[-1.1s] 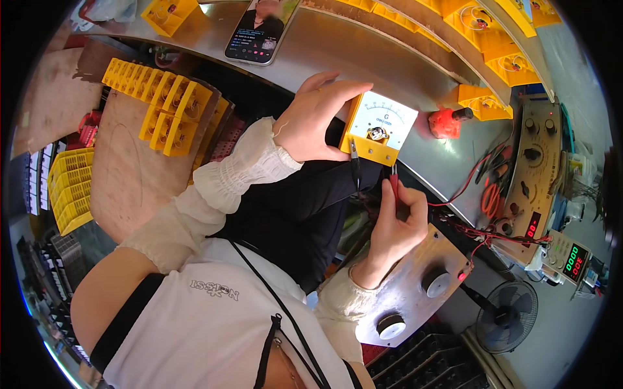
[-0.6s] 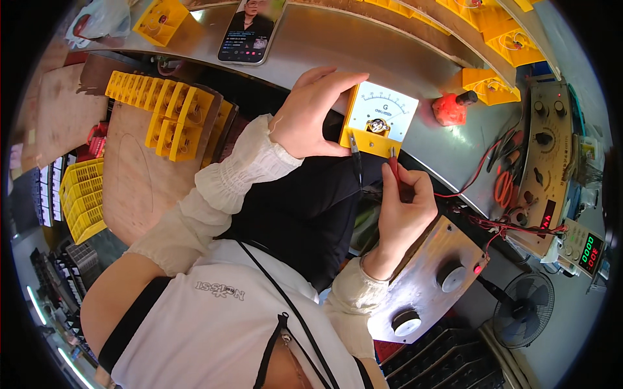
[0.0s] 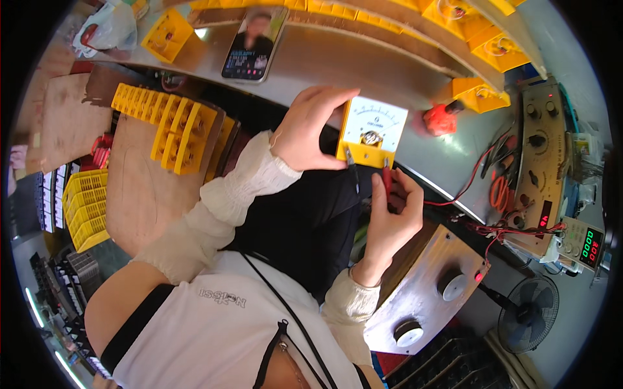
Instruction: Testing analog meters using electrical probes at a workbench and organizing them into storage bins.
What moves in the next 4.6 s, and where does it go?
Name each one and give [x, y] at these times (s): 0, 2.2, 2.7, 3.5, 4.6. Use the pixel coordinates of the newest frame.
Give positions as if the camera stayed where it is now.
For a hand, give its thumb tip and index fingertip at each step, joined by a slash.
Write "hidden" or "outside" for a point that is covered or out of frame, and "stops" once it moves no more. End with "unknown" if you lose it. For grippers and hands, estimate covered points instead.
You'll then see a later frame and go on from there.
yellow analog meter with white dial: [373, 132] [420, 327] [393, 183] [365, 143] [302, 137]
red alligator clip probe: [386, 178] hidden hidden [377, 182] [337, 206]
black alligator clip probe: [352, 173] hidden hidden [342, 181] [318, 181]
left hand: [343, 161]/[355, 93] outside [370, 203]/[406, 184] [344, 168]/[354, 103] [306, 172]/[270, 111]
right hand: [375, 178]/[396, 173] [413, 320]/[422, 341] [353, 189]/[420, 185] [370, 190]/[377, 188] [312, 189]/[323, 181]

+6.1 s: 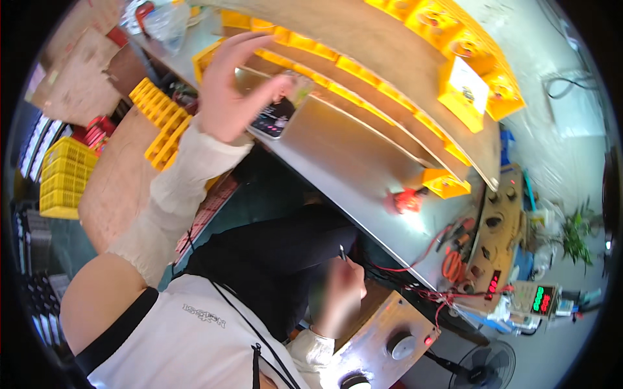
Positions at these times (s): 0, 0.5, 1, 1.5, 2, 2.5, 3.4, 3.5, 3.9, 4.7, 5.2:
yellow analog meter with white dial: [464, 92] [473, 120] [354, 204] [353, 205] [354, 207] [354, 206] [333, 202] [322, 195] [142, 135] hidden hidden
red alligator clip probe: hidden hidden [341, 255] [334, 246] [358, 247] [358, 244] [338, 259] [334, 253] [350, 262] [349, 269] [327, 290]
black alligator clip probe: [344, 255] [340, 246] [336, 235] [331, 227] [329, 229] [331, 229] [330, 238] [324, 232] [347, 249] [347, 253] [324, 277]
left hand: [274, 81]/[263, 45] [453, 140]/[480, 80] [330, 225]/[352, 170] [326, 222]/[353, 171] [326, 225]/[353, 175] [329, 226]/[352, 174] [324, 224]/[328, 170] [312, 215]/[311, 161] [125, 131]/[131, 132] [372, 57]/[379, 17] [484, 130]/[505, 116]
right hand: [337, 259]/[346, 259] [329, 271]/[337, 272] [330, 237]/[339, 245] [323, 232]/[334, 237] [352, 247]/[356, 254] [352, 241]/[359, 243] [320, 246]/[334, 241] [316, 243]/[329, 238] [343, 252]/[351, 252] [342, 260]/[352, 256] [321, 283]/[330, 280]

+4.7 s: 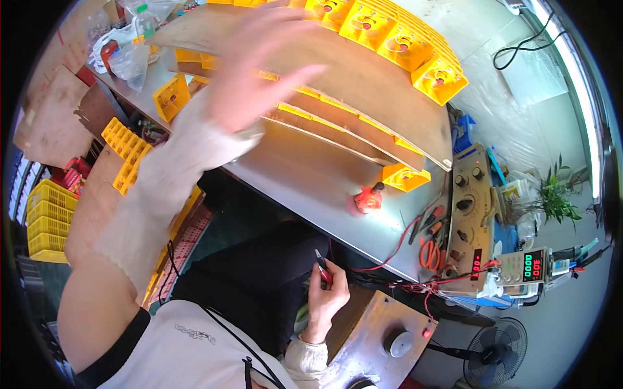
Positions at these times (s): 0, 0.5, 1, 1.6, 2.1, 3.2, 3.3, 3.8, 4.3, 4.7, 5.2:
yellow analog meter with white dial: [440, 80] [445, 82] [360, 180] [313, 208] [313, 210] [313, 212] [313, 212] [315, 215] [325, 222] [312, 196] [335, 172]
red alligator clip probe: [325, 275] [309, 300] [332, 289] [302, 250] [330, 251] [324, 251] [326, 251] [347, 254] [341, 266] [303, 252] [320, 273]
black alligator clip probe: [320, 261] [303, 288] [329, 275] [298, 234] [295, 237] [294, 240] [294, 241] [295, 238] [302, 242] [296, 235] [315, 259]
left hand: [303, 72]/[303, 34] [429, 116]/[447, 98] [343, 210]/[369, 149] [296, 227]/[305, 171] [294, 229]/[306, 176] [291, 236]/[308, 178] [292, 236]/[307, 178] [297, 241]/[306, 192] [309, 251]/[322, 187] [299, 213]/[304, 169] [341, 147]/[322, 146]
right hand: [316, 268]/[325, 263] [302, 294]/[310, 289] [325, 276]/[333, 279] [292, 240]/[301, 244] [324, 252]/[331, 256] [317, 251]/[326, 256] [318, 253]/[327, 259] [345, 250]/[341, 254] [329, 254]/[334, 255] [295, 246]/[305, 243] [313, 266]/[320, 267]

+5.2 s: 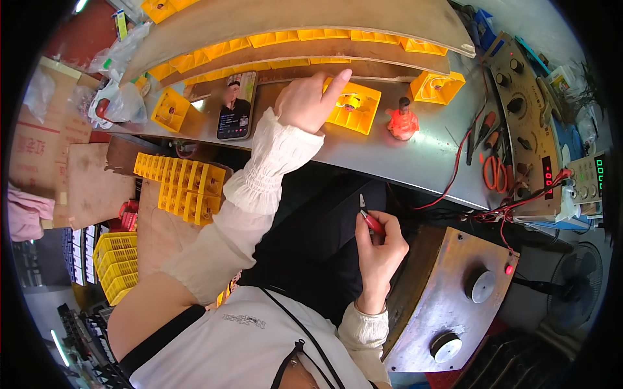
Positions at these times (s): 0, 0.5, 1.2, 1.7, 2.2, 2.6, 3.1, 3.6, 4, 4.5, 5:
yellow analog meter with white dial: [352, 106] [349, 92] [376, 79] stops
yellow analog meter with white dial: hidden hidden hidden hidden hidden outside [338, 151] [351, 161] stops
red alligator clip probe: [373, 224] [389, 234] [384, 237] [375, 239] [383, 239] [376, 247] [376, 231] [352, 207] [373, 210] [378, 193] [378, 195]
black alligator clip probe: [363, 208] [382, 221] [377, 224] [367, 227] [375, 227] [369, 237] [374, 218] [347, 195] [340, 196] stops
left hand: [344, 77]/[329, 85] [338, 87]/[335, 78] [339, 52]/[340, 24] outside outside [356, 2]/outside [333, 188]/[320, 113] [336, 190]/[328, 128] stops
right hand: [363, 217]/[372, 216] [379, 228]/[388, 226] [376, 233]/[384, 231] [367, 236]/[375, 233] [376, 236]/[382, 234] [368, 245]/[375, 242] [367, 222]/[376, 221] [340, 203]/[349, 204] [362, 212]/[375, 210] [370, 195]/[381, 198] [368, 196]/[381, 197]

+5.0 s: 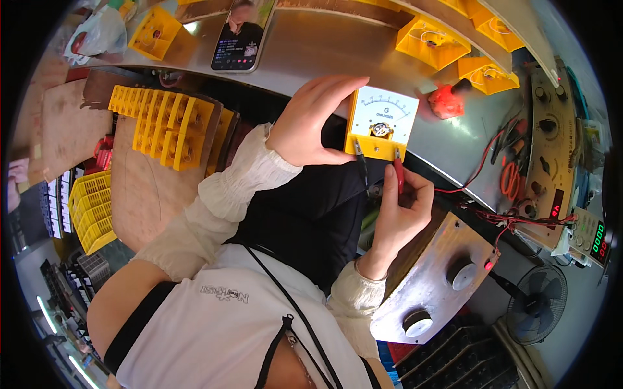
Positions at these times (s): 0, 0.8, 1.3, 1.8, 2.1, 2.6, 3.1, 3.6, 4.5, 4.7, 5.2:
yellow analog meter with white dial: [382, 124] [425, 322] [439, 298] [378, 141] [381, 140] [382, 141] [366, 141] [353, 130] [421, 322] [427, 322] [374, 139]
red alligator clip probe: [398, 169] hidden hidden [380, 181] [389, 182] [387, 184] [380, 186] [371, 176] hidden hidden [375, 183]
black alligator clip probe: [361, 161] hidden hidden [350, 172] [357, 176] [354, 175] [342, 180] [332, 172] hidden hidden hidden
left hand: [350, 156]/[365, 82] [374, 243]/[410, 236] [366, 238]/[403, 229] [341, 165]/[369, 94] [348, 168]/[368, 94] [344, 164]/[374, 94] [333, 170]/[355, 83] [324, 166]/[322, 68] [374, 229]/[411, 220] [364, 227]/[402, 215] [351, 166]/[376, 101]
right hand: [388, 168]/[401, 172] [419, 314]/[426, 334] [426, 290]/[442, 309] [368, 176]/[401, 161] [376, 184]/[405, 175] [371, 187]/[389, 188] [366, 191]/[381, 189] [358, 181]/[376, 177] [414, 314]/[422, 335] [421, 310]/[427, 329] [350, 167]/[406, 152]

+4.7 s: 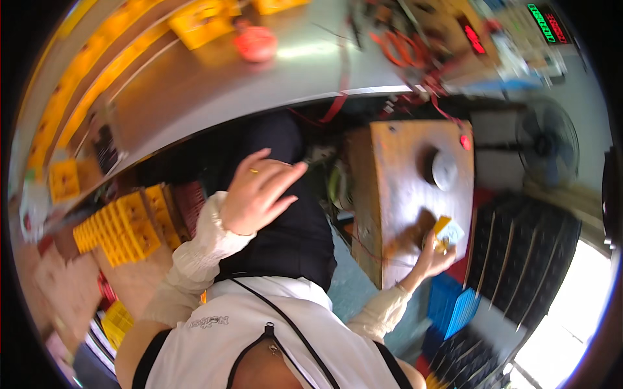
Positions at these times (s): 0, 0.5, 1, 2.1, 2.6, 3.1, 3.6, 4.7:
yellow analog meter with white dial: [447, 234] [222, 129] [213, 123] [239, 148] [446, 232] [443, 232] [444, 231] [353, 132]
red alligator clip probe: hidden [253, 159] [264, 143] hidden hidden hidden hidden hidden
left hand: [289, 199]/[304, 165] [229, 162]/[187, 106] [223, 159]/[177, 103] [237, 176]/[206, 134] [297, 186]/[315, 162] [306, 211]/[325, 191] [277, 214]/[283, 184] [289, 195]/[306, 145]
right hand: [432, 228]/[452, 240] [227, 164]/[257, 113] [261, 158]/[270, 144] [231, 191]/[275, 131] [432, 231]/[454, 243] [431, 231]/[454, 243] [432, 231]/[454, 243] [350, 168]/[400, 149]

